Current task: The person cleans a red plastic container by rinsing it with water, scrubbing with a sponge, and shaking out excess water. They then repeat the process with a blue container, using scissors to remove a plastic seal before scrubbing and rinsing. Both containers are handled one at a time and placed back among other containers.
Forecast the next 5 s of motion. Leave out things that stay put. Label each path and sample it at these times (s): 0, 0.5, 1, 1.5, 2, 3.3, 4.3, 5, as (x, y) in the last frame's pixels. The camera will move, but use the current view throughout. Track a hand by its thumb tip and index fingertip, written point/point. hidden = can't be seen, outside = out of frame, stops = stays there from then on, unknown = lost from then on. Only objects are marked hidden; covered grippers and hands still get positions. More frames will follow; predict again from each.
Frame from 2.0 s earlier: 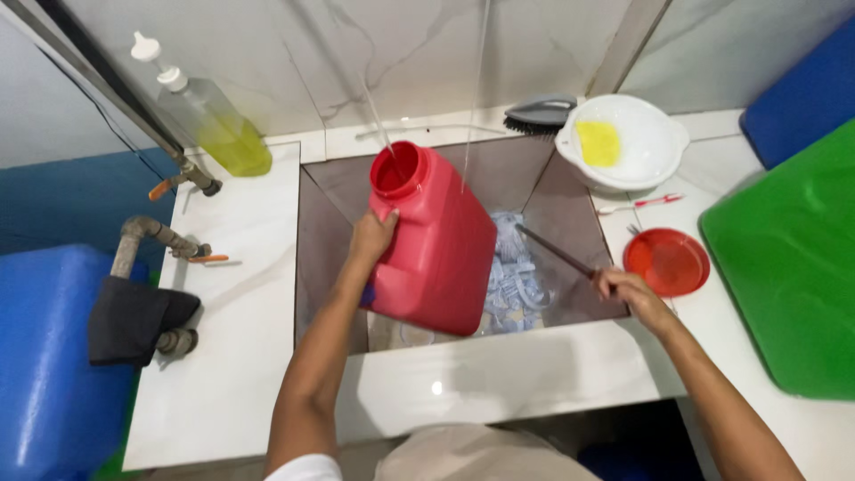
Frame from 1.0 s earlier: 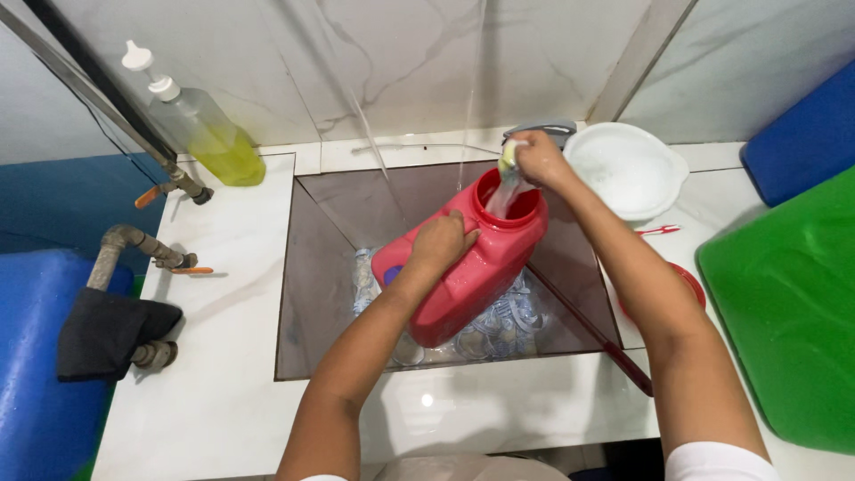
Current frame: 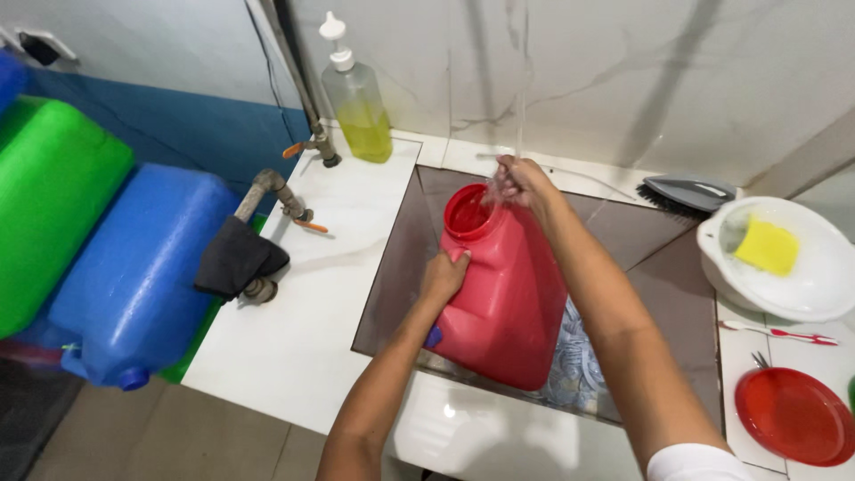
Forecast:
red plastic jerrycan: (500, 291) (505, 296) (498, 304) (426, 225) (365, 208) (363, 180) (607, 202) (518, 267)
left hand: (467, 252)/(449, 261) (486, 251)/(472, 249) (431, 280)/(441, 283) (299, 332)/(330, 323) (210, 314)/(256, 297) (222, 290)/(260, 275) (714, 142)/(709, 55) (461, 182)/(439, 161)
right hand: (487, 151)/(486, 165) (502, 186)/(493, 187) (481, 250)/(478, 201) (470, 53)/(488, 38) (451, 38)/(478, 37) (448, 29)/(473, 26) (582, 238)/(568, 226) (626, 219)/(643, 201)

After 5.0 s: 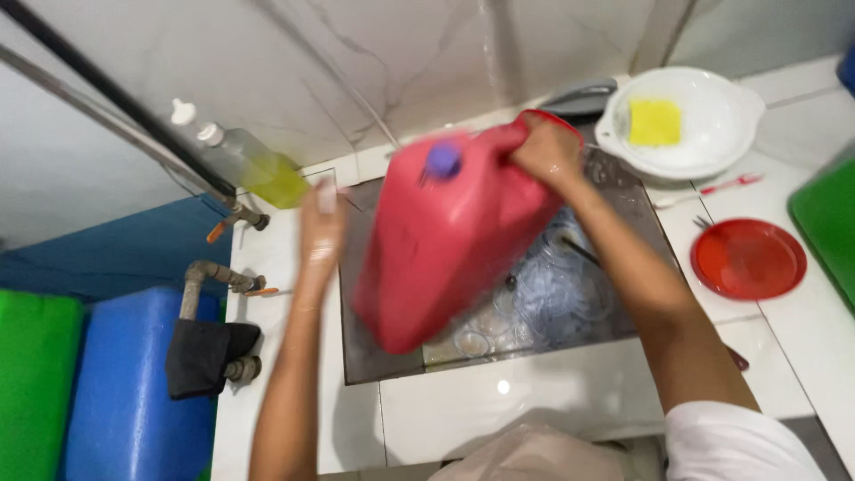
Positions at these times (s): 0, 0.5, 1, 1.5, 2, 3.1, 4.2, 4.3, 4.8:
red plastic jerrycan: (448, 234) (459, 255) (447, 262) (457, 235) (455, 249) (468, 245) (464, 251) stops
red and white toothbrush: (708, 191) (708, 191) (708, 191) (708, 191) (708, 191) (585, 208) (697, 191) (707, 189) (703, 201)
left hand: (345, 189)/(323, 178) (428, 244)/(413, 238) (415, 260)/(402, 255) (428, 205)/(408, 195) (431, 221)/(419, 211) (446, 227)/(428, 224) (430, 237)/(418, 237) stops
right hand: (514, 149)/(522, 126) (407, 200)/(398, 186) (412, 154)/(414, 163) (399, 140)/(394, 153) (401, 142)/(397, 152) (631, 221)/(625, 218) (745, 211)/(719, 188) (752, 199)/(737, 178) (416, 154)/(410, 163)

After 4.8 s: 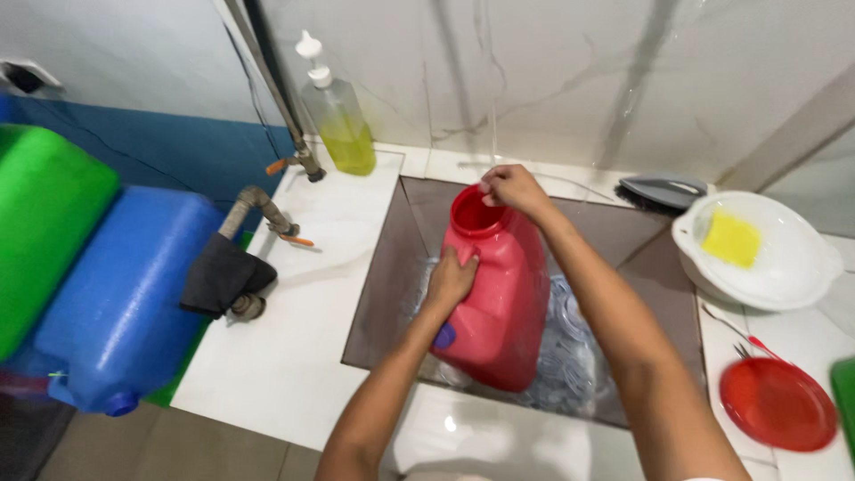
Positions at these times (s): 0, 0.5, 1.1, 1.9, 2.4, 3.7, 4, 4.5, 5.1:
red plastic jerrycan: (494, 291) (507, 273) (481, 286) (390, 177) (406, 198) (591, 232) (569, 223) (514, 281) (487, 281)
left hand: (474, 259)/(456, 260) (493, 232)/(486, 208) (411, 289)/(423, 295) (281, 289)/(313, 278) (278, 298)/(311, 287) (751, 230)/(751, 151) (473, 142)/(477, 112) (476, 278)/(469, 258) (451, 259)/(439, 249)
right hand: (493, 181)/(484, 187) (489, 160)/(482, 165) (462, 240)/(462, 197) (433, 44)/(456, 28) (437, 48)/(465, 45) (566, 268)/(556, 249) (608, 254)/(602, 234) (509, 246)/(514, 204) (483, 186)/(473, 191)

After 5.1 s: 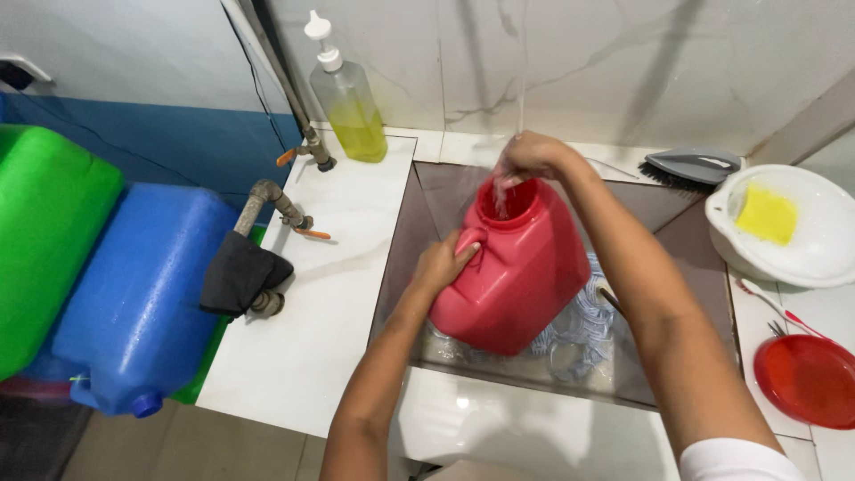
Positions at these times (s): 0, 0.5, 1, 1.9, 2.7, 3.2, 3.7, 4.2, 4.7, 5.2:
red plastic jerrycan: (512, 267) (541, 262) (515, 267) (454, 178) (385, 143) (573, 176) (715, 206) (678, 215) (635, 212) (661, 218)
orange valve lever: (314, 234) (314, 234) (314, 234) (314, 234) (314, 234) (314, 234) (303, 230) (291, 226) (273, 209) (273, 210)
left hand: (474, 246)/(460, 236) (542, 226)/(535, 200) (500, 231)/(484, 241) (385, 280)/(410, 277) (252, 284)/(280, 272) (409, 139)/(404, 96) (316, 198)/(300, 205) (286, 196)/(279, 190) (288, 202)/(262, 189) (293, 209)/(259, 193)
right hand: (507, 168)/(496, 174) (517, 138)/(509, 145) (516, 146)/(510, 155) (460, 7)/outside outside (638, 184)/(626, 163) (591, 264)/(579, 248) stops

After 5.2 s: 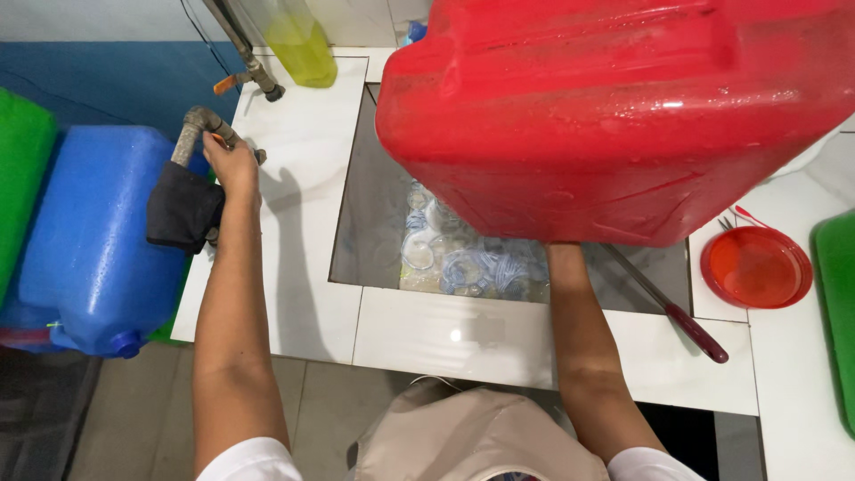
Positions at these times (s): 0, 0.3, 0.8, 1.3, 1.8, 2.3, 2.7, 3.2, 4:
red plastic jerrycan: (608, 114) (618, 119) (618, 114) (593, 68) (574, 66) (509, 182) (512, 183) (497, 169) (481, 207)
round red lid: (756, 267) (756, 267) (756, 267) (756, 267) (756, 267) (756, 267) (756, 267) (756, 267) (633, 146)
orange valve lever: (222, 140) (222, 139) (242, 152) (261, 163) stops
left hand: (241, 137)/(204, 122) (243, 137)/(194, 117) (258, 148)/(213, 121) (287, 90)/(300, 83) (362, 100)/(395, 90) (388, 89)/(374, 52) (495, 163)/(494, 148) (479, 127)/(480, 106) (458, 207)/(452, 197)
right hand: (545, 170)/(538, 153) (545, 172)/(538, 156) (544, 171)/(539, 154) (537, 131)/(523, 109) (560, 124)/(545, 98) (596, 154)/(602, 122) (509, 127)/(511, 96) (452, 50)/(441, 56) (622, 197)/(617, 171)

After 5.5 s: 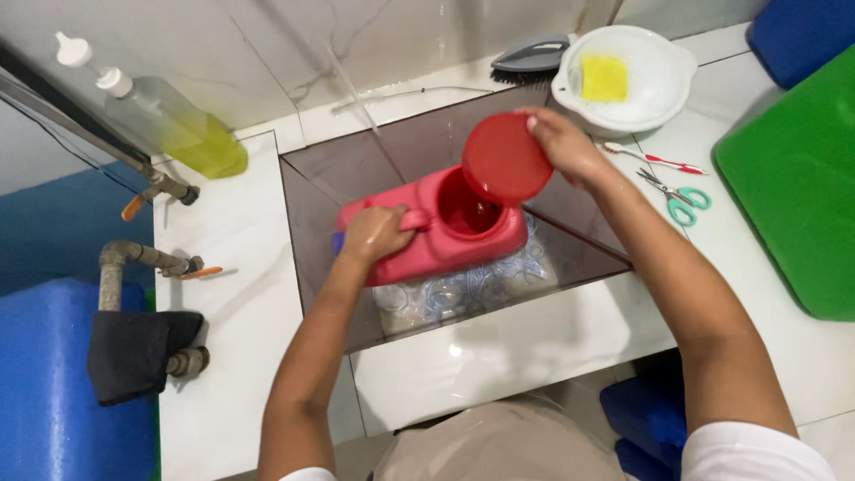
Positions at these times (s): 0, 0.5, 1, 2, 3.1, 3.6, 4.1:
red plastic jerrycan: (430, 230) (462, 214) (462, 210) (431, 195) (446, 221) (377, 227) outside
round red lid: (508, 158) (529, 167) (507, 154) (453, 125) (486, 180) (316, 170) outside
left hand: (413, 228)/(403, 218) (459, 201)/(456, 202) (456, 193)/(444, 194) (407, 162)/(393, 136) (413, 231)/(393, 215) (307, 300)/(287, 292) outside
right hand: (527, 124)/(513, 118) (495, 159)/(525, 125) (515, 158)/(545, 179) (367, 109)/(370, 117) (433, 168)/(439, 158) unknown

